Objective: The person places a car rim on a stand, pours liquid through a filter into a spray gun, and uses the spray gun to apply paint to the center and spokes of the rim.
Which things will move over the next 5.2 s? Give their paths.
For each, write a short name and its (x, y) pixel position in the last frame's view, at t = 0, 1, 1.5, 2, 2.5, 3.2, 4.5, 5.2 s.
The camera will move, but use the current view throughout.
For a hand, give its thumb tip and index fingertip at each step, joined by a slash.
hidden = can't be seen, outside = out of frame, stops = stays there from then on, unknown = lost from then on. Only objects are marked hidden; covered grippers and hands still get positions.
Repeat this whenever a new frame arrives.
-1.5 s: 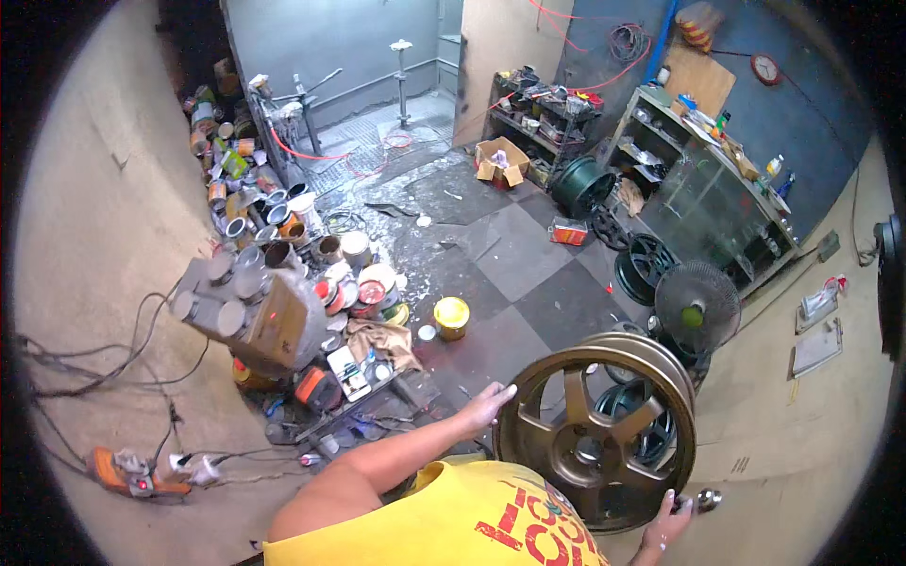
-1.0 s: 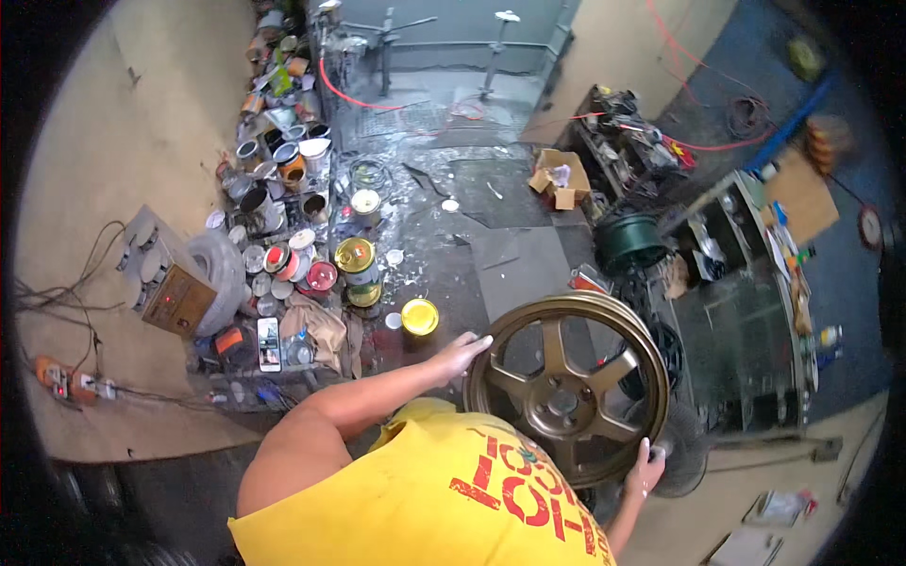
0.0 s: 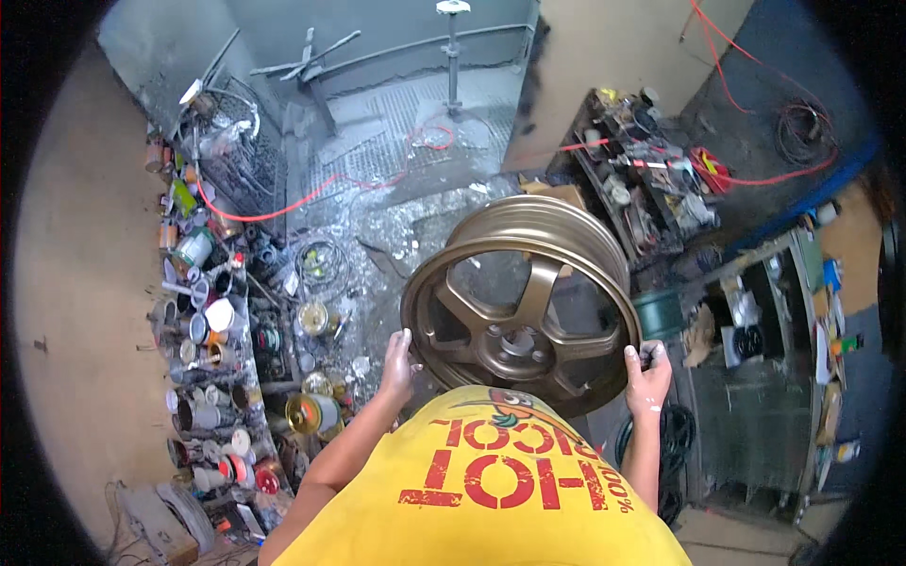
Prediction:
bronze six-spoke car rim: (520, 318) (424, 69) (439, 12) (447, 16) stops
spray gun with metal cup: (197, 115) (197, 115) (197, 115) (197, 115) (197, 115) (197, 115) (305, 75) (414, 49)
white paper cone filter: (191, 92) (191, 92) (191, 92) (191, 92) (191, 92) (191, 92) (307, 55) (409, 43)
left hand: (406, 330)/(416, 332) (359, 99)/(373, 107) (383, 19)/(392, 29) (399, 5)/(405, 16) (400, 27)/(402, 35) (266, 130)/(265, 130) (313, 112)/(304, 118) (399, 46)/(391, 35)
right hand: (631, 346)/(640, 357) (478, 40)/(488, 45) outside/(492, 3) (493, 3)/(495, 13) (509, 2)/(507, 12) (465, 136)/(469, 140) (329, 80)/(331, 79) (426, 70)/(420, 68)

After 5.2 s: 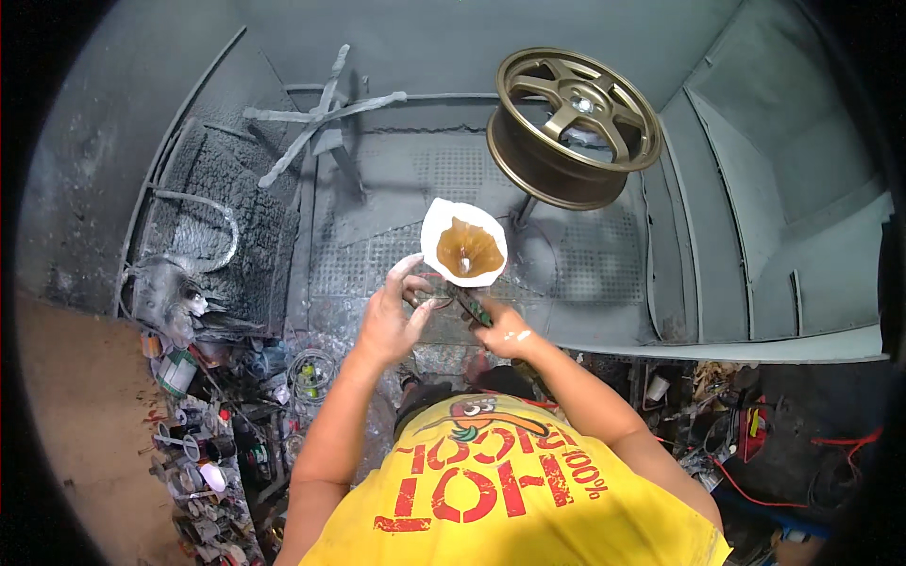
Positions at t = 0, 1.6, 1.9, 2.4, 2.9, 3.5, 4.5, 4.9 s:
spray gun with metal cup: (466, 294) (382, 378) (348, 385) (311, 406) (297, 422) (295, 430) (238, 349) (240, 394)
white paper cone filter: (464, 245) (270, 445) (246, 508) (218, 500) stops
left hand: (432, 304)/(420, 264) (287, 464)/(285, 463) (254, 514)/(255, 516) (253, 466)/(250, 460) (312, 420)/(319, 424) (316, 428)/(322, 431) (339, 459)/(353, 446) (326, 450)/(342, 448)
right hand: (477, 327)/(472, 296) (409, 389)/(391, 376) (374, 405)/(364, 386) (339, 425)/(330, 415) (331, 436)/(321, 418) (324, 441)/(321, 424) (244, 390)/(242, 364) (254, 433)/(258, 394)

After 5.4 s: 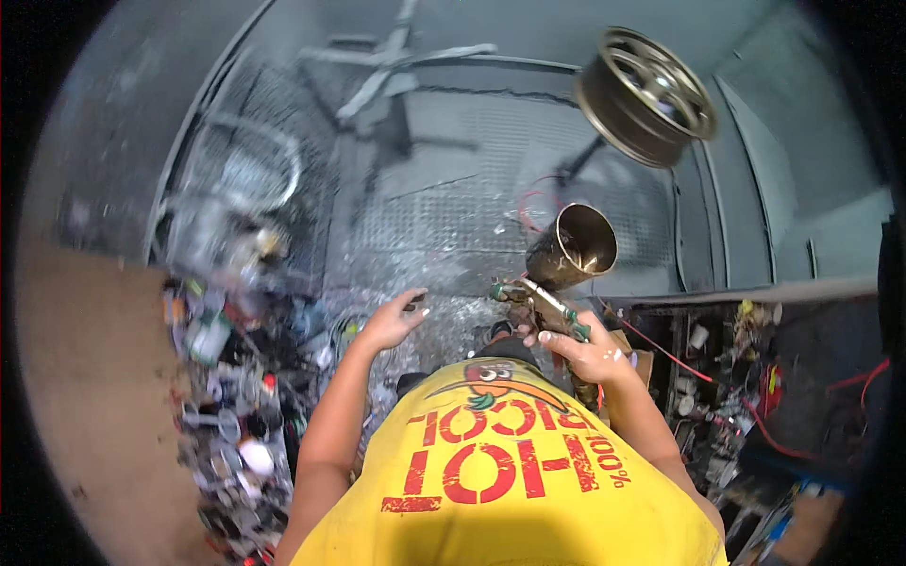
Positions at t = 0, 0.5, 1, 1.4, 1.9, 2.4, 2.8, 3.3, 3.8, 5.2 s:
bronze six-spoke car rim: (646, 96) (646, 96) (646, 96) (646, 96) (650, 97) (651, 99) (650, 100) (658, 97) (657, 97) (667, 91)
spray gun with metal cup: (551, 294) (703, 254) (736, 265) (708, 244) (718, 229) (736, 243) (752, 257) (722, 248) (701, 236) (704, 240)
left hand: (427, 313)/(423, 293) (525, 306)/(527, 305) (531, 251)/(519, 263) (560, 200)/(542, 212) (580, 130)/(596, 151) (566, 114)/(582, 139) (551, 99)/(566, 119) (568, 133)/(588, 157) (558, 103)/(576, 129) (563, 133)/(580, 159)
right hand: (543, 336)/(531, 319) (692, 271)/(696, 244) (724, 271)/(728, 261) (699, 245)/(701, 241) (718, 234)/(708, 227) (733, 251)/(727, 239) (742, 257)/(746, 254) (716, 251)/(718, 249) (695, 241)/(695, 232) (696, 240)/(698, 237)

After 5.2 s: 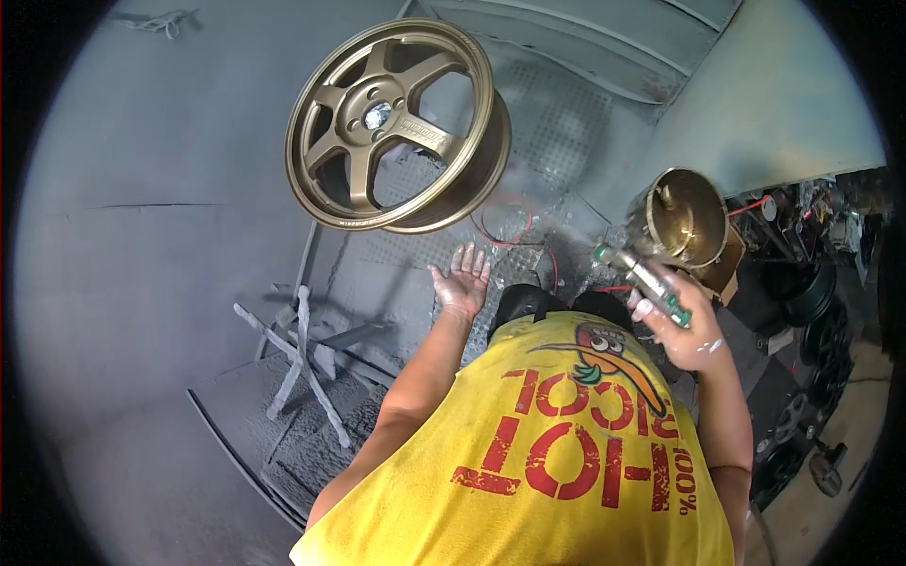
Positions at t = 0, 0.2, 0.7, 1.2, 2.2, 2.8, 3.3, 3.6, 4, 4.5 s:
bronze six-spoke car rim: (395, 125) (396, 124) (399, 124) (388, 131) (374, 147) stops
spray gun with metal cup: (653, 275) (682, 253) (682, 289) (622, 314) (659, 306) (661, 298) (671, 310) (593, 345) (649, 294) (646, 362)
left hand: (428, 264)/(464, 245) (422, 253)/(458, 230) (378, 261)/(414, 235) (413, 272)/(450, 253) (368, 275)/(400, 251) (409, 263)/(444, 239) (360, 275)/(394, 250) (431, 286)/(465, 284) (500, 340)/(508, 331) (502, 366)/(504, 369)
right hand: (645, 310)/(642, 271) (671, 289)/(673, 248) (673, 338)/(674, 281) (620, 353)/(610, 309) (642, 346)/(649, 295) (646, 340)/(655, 292) (655, 348)/(660, 301) (592, 384)/(581, 341) (640, 330)/(642, 292) (652, 405)/(634, 361)

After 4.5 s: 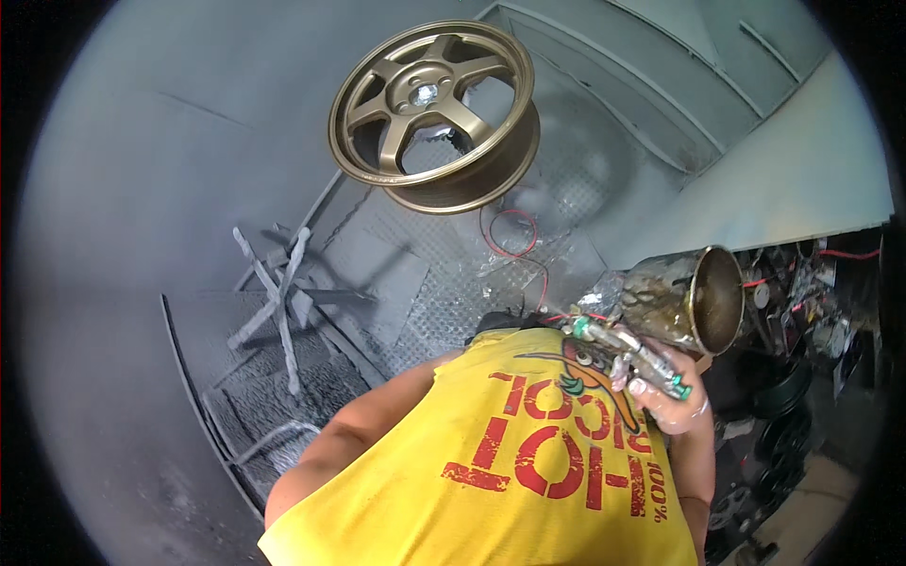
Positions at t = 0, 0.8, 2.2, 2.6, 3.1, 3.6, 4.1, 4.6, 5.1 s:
spray gun with metal cup: (633, 342) (614, 328) (554, 146) (500, 216) (419, 139) (413, 103) (404, 85) (406, 74) (403, 74)
left hand: (479, 358)/(479, 363) (481, 266)/(482, 266) (549, 274)/(546, 271) (520, 344)/(531, 326) (470, 297)/(492, 290) (362, 251)/(403, 256) (385, 154)/(390, 155) (388, 162)/(391, 163) (391, 177)/(399, 180)
right hand: (632, 384)/(622, 341) (613, 371)/(593, 323) (524, 185)/(543, 163) (470, 263)/(489, 229) (385, 177)/(417, 154) (377, 133)/(423, 113) (376, 110)/(411, 98) (383, 95)/(416, 90) (384, 95)/(407, 92)

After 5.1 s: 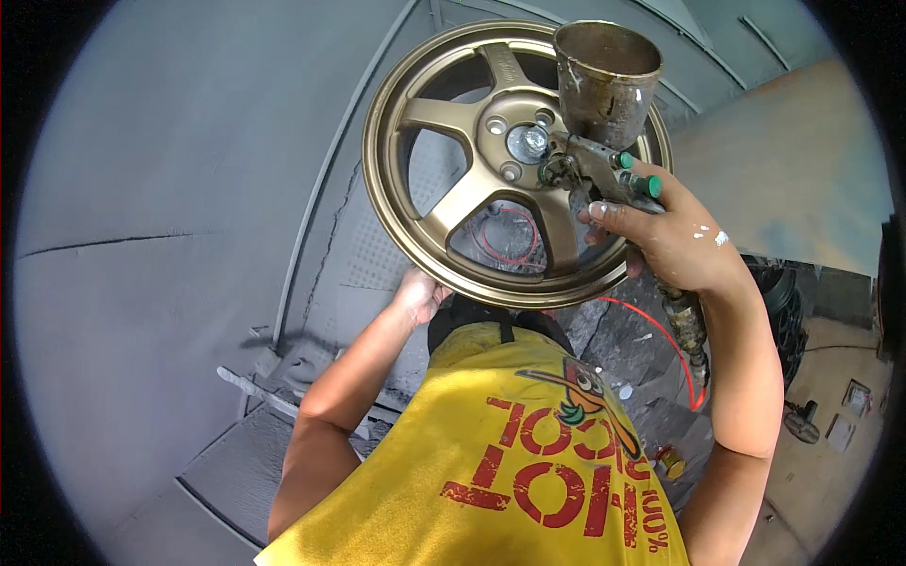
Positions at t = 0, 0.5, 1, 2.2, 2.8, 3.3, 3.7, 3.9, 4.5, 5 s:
bronze six-spoke car rim: (517, 160) (511, 158) (508, 160) (529, 155) (532, 154) (527, 153) (537, 158) (540, 157) (536, 153) (527, 151)
spray gun with metal cup: (600, 163) (600, 167) (609, 168) (649, 129) (639, 107) (643, 116) (642, 110) (634, 107) (606, 115) (596, 146)
left hand: (442, 255)/(453, 255) (482, 274)/(493, 274) (430, 260)/(437, 259) (431, 244)/(440, 245) (453, 258)/(461, 254) (476, 270)/(484, 265) (443, 248)/(454, 248) (459, 250)/(470, 248) (473, 260)/(482, 257) (497, 266)/(509, 265)
right hand: (599, 211)/(594, 186) (601, 209)/(605, 196) (608, 212)/(610, 191) (645, 165)/(642, 157) (632, 145)/(630, 122) (638, 151)/(639, 126) (639, 148)/(633, 126) (633, 145)/(627, 127) (609, 155)/(603, 128) (604, 191)/(598, 152)

